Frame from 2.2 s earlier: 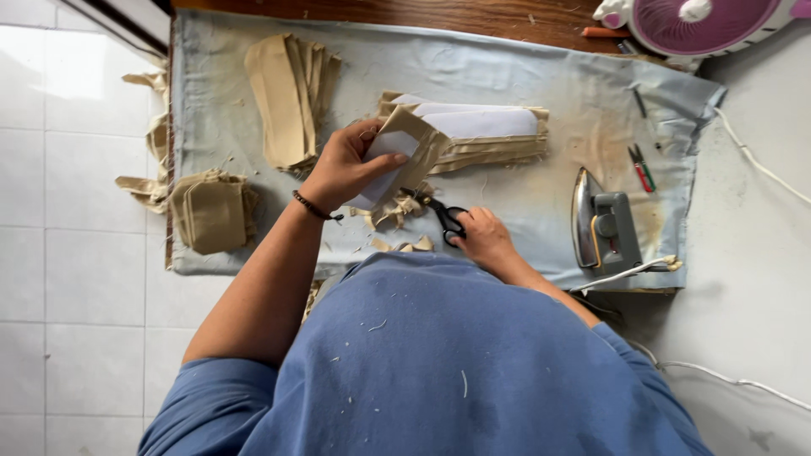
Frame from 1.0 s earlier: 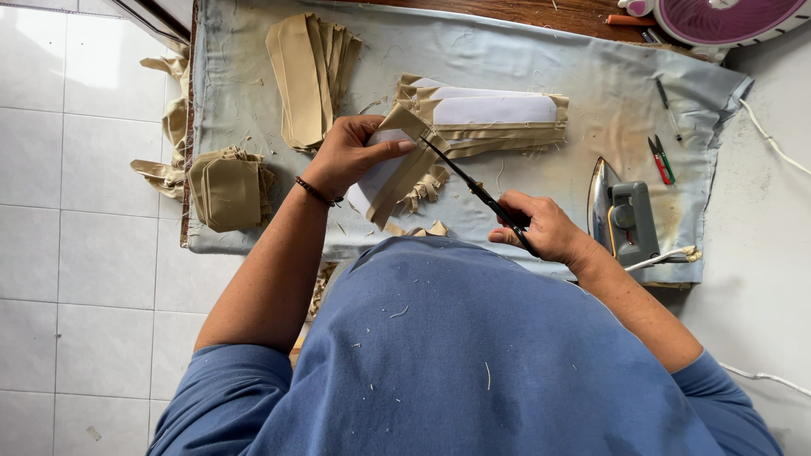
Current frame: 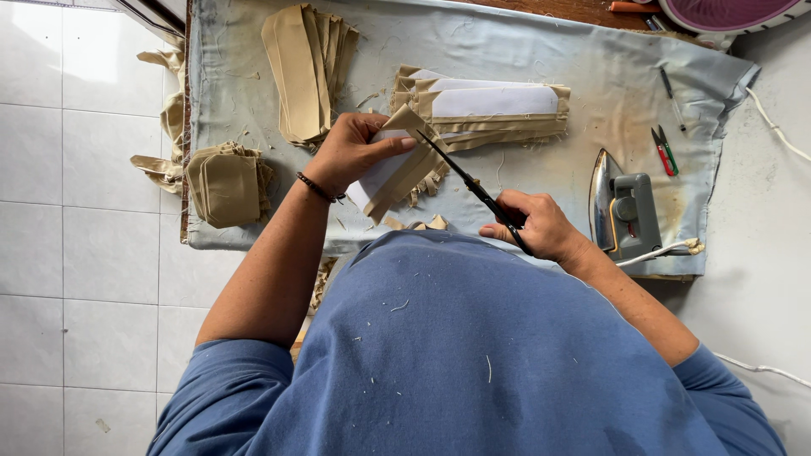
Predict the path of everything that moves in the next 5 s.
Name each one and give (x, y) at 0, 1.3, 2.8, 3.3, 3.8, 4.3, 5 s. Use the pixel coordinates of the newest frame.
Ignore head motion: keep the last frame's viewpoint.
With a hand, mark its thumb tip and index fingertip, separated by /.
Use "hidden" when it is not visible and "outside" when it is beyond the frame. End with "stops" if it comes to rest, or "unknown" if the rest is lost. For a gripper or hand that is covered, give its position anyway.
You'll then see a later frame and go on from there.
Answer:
large black scissors: (480, 191) (484, 193) (521, 108) (525, 162) (482, 183) stops
beige fabric cuff with white interfacing: (392, 166) (387, 190) (437, 170) (430, 143) (407, 153) stops
left hand: (421, 151)/(410, 154) (428, 186)/(422, 180) (409, 202)/(409, 167) (378, 118)/(371, 115) (418, 132)/(408, 125) (424, 132)/(415, 124) (423, 130)/(415, 127)
right hand: (481, 236)/(504, 230) (493, 238)/(517, 224) (473, 169)/(495, 159) (485, 209)/(506, 206) (477, 226)/(497, 220) stops

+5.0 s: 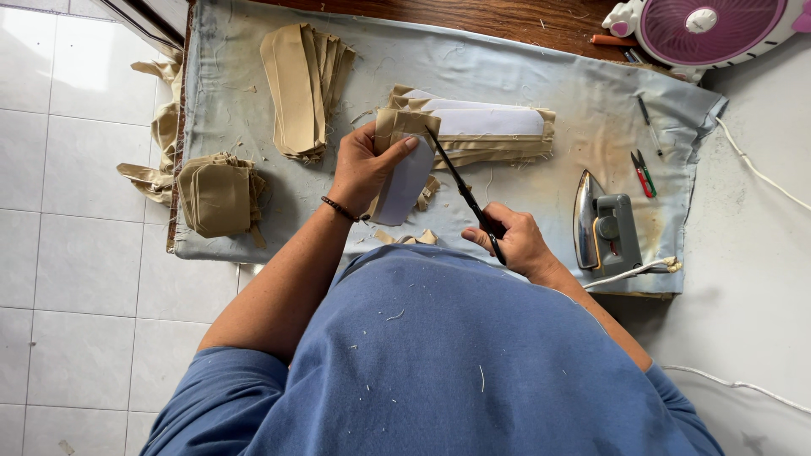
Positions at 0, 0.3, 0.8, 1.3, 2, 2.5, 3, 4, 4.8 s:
large black scissors: (469, 199) (469, 198) (484, 204) (479, 204) (470, 208) (467, 208) (461, 209) (479, 186) (476, 186)
beige fabric cuff with white interfacing: (403, 170) (403, 172) (392, 190) (393, 188) (398, 200) (398, 204) (409, 179) (397, 188) (407, 176)
left hand: (416, 146)/(408, 143) (421, 150)/(412, 146) (423, 178)/(418, 170) (420, 181)/(414, 175) (429, 196)/(423, 188) (425, 200)/(419, 192) (403, 144)/(409, 145) (422, 176)/(407, 142) (425, 173)/(406, 144)
right hand: (466, 234)/(486, 237) (467, 233)/(487, 238) (489, 248)/(511, 239) (483, 247)/(510, 240) (471, 246)/(501, 243) (467, 245)/(496, 245) (462, 244)/(481, 236) (490, 236)/(515, 215) (484, 233)/(514, 221)

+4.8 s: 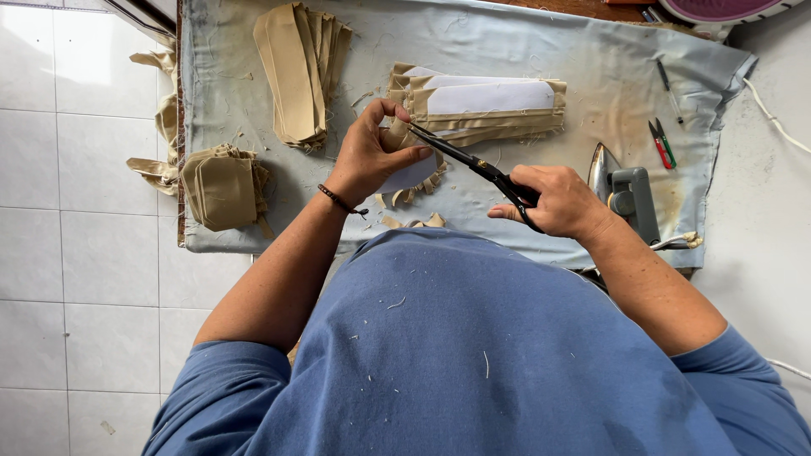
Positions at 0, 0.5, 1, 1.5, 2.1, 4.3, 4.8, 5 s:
large black scissors: (483, 168) (498, 163) (482, 178) (477, 177) (454, 127) (476, 140) stops
beige fabric cuff with white interfacing: (409, 162) (406, 167) (405, 163) (405, 167) (399, 141) (431, 171) stops
left hand: (428, 158)/(408, 128) (423, 155)/(407, 129) (419, 140)/(408, 125) (419, 145)/(408, 132) (359, 103)/(355, 99) (234, 402)/(243, 405) (238, 425)/(248, 397) (221, 394)/(248, 398)
right hand: (492, 217)/(524, 203) (498, 206)/(523, 200) (483, 224)/(512, 212) (480, 219)/(510, 214) (434, 187)/(447, 166) (442, 177)/(452, 177) stops

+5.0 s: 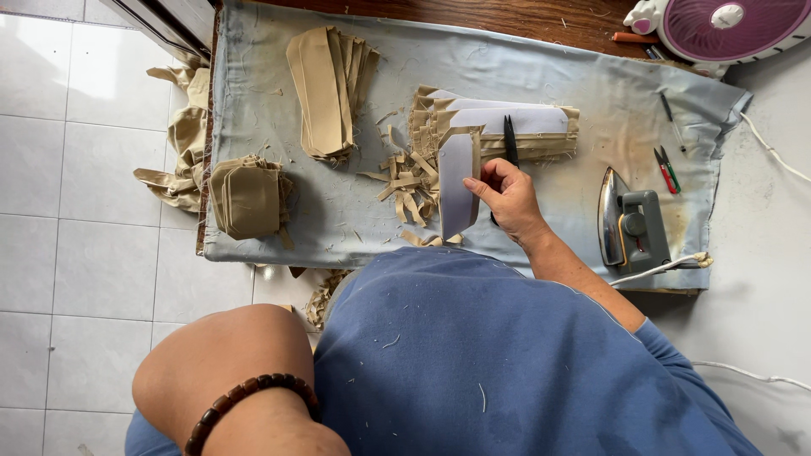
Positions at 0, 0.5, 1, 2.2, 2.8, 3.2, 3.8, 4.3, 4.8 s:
beige fabric cuff with white interfacing: (459, 182) (456, 188) (464, 198) (485, 145) (486, 151) (507, 158) (454, 150) (455, 154) (457, 162)
left hand: (267, 395)/(299, 399) (443, 136)/(454, 101) (452, 170)/(457, 173) (470, 161)/(461, 140) (477, 186)/(476, 174) (488, 219)/(476, 202) (439, 138)/(436, 139) (459, 152)/(432, 133) (459, 152)/(423, 128)
right hand: (467, 189)/(478, 190) (476, 201)/(468, 191) (489, 186)/(488, 186) (493, 169)/(504, 162) (509, 144)/(517, 144) (537, 127)/(552, 118) (510, 144)/(519, 109) (476, 149)/(487, 139) (473, 156)/(475, 144)

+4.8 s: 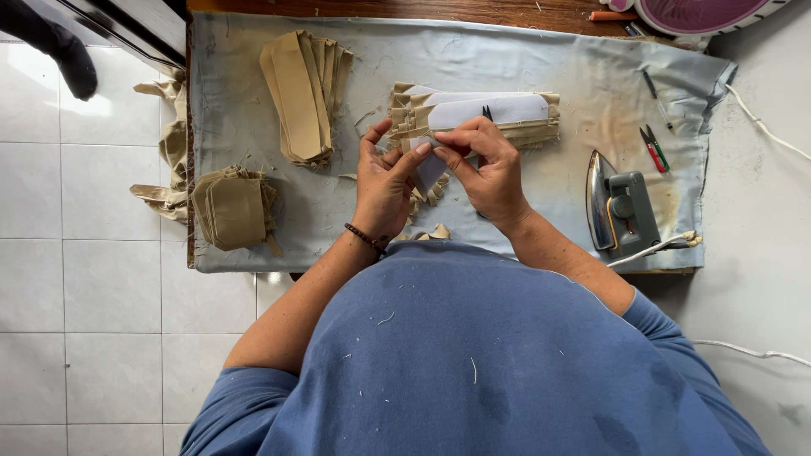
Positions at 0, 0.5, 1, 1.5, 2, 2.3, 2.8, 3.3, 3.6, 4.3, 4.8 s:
beige fabric cuff with white interfacing: (424, 161) (423, 157) (442, 141) (456, 138) (461, 139) (459, 147) (473, 146) (465, 157) (453, 157) (429, 146) (419, 145)
left hand: (427, 151)/(392, 129) (421, 161)/(388, 133) (428, 179)/(411, 128) (408, 135)/(410, 123) (422, 132)/(405, 145) (431, 134)/(431, 127) (463, 162)/(458, 139) (431, 153)/(429, 135) (437, 147)/(446, 122) (411, 131)/(405, 104) (380, 122)/(354, 110)
right hand: (438, 154)/(439, 142) (443, 164)/(432, 151) (441, 133)/(450, 144) (435, 178)/(439, 173) (438, 186)/(438, 180) (444, 184)/(446, 181) (477, 162)/(477, 156) (454, 190)/(458, 190) (449, 185)/(466, 174) (464, 203)/(480, 179) (515, 181)/(503, 178)

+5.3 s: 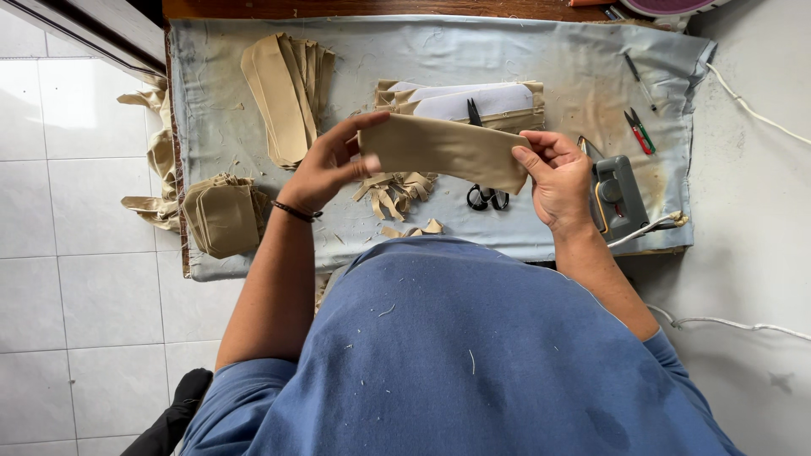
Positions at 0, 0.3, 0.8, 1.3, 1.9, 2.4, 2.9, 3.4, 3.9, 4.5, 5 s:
beige fabric cuff with white interfacing: (444, 149) (430, 141) (427, 141) (422, 143) (451, 147) (434, 155) (421, 124) (410, 122) (431, 117) (425, 117) (420, 126)
left hand: (383, 175)/(383, 123) (349, 117)/(351, 112) (343, 116)/(346, 113) (340, 120)/(340, 113) (448, 154)/(438, 124) (391, 115)/(398, 105) (325, 109)/(330, 104) (315, 110)/(321, 110) (346, 119)/(344, 114) (335, 117)/(335, 113) (337, 121)/(336, 118)
right hand: (517, 157)/(528, 140) (514, 143)/(517, 133) (507, 135)/(508, 129) (500, 144)/(504, 134) (464, 129)/(463, 123) (444, 153)/(448, 138) (493, 118)/(501, 124) (487, 124)/(496, 118) (523, 110)/(528, 111) (516, 111)/(516, 116) (508, 118)/(511, 123)

